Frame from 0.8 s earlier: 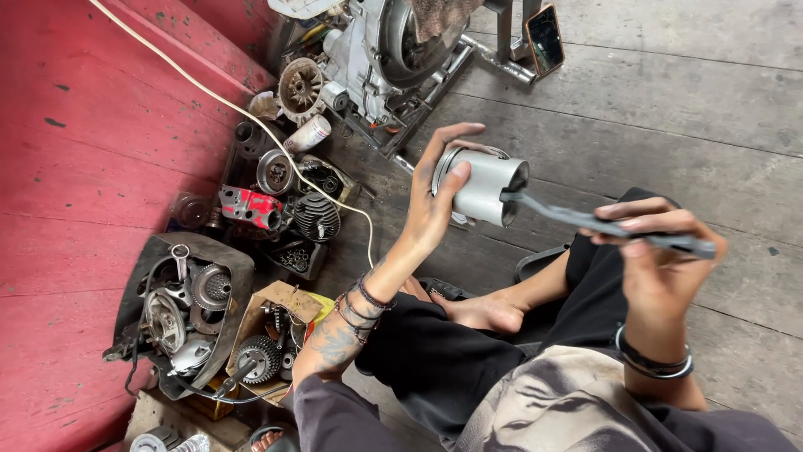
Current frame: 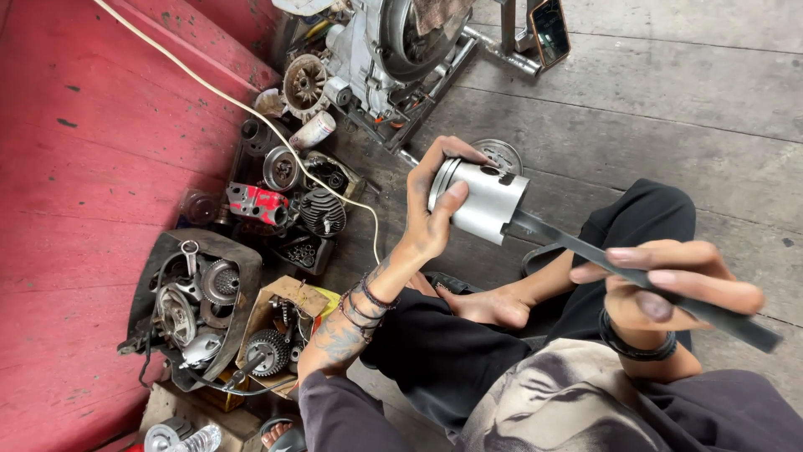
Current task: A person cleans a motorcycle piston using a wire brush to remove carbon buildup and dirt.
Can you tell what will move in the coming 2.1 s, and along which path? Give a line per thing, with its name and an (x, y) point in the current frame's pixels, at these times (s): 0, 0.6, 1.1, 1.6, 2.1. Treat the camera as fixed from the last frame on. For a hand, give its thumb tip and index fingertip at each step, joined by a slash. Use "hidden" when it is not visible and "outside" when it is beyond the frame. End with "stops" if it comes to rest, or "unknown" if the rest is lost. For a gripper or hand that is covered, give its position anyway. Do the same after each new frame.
silver motorcycle piston: (481, 201) (474, 217) (471, 212) (468, 197) (480, 200)
long dark gray brush tool: (644, 279) (631, 285) (591, 275) (605, 268) (633, 261)
left hand: (463, 194)/(482, 161) (455, 203)/(479, 172) (450, 197)/(478, 167) (450, 181)/(472, 158) (459, 181)/(479, 165)
right hand: (652, 298)/(678, 273) (628, 300)/(615, 275) (587, 294)/(571, 266) (585, 262)/(569, 260) (630, 261)/(607, 256)

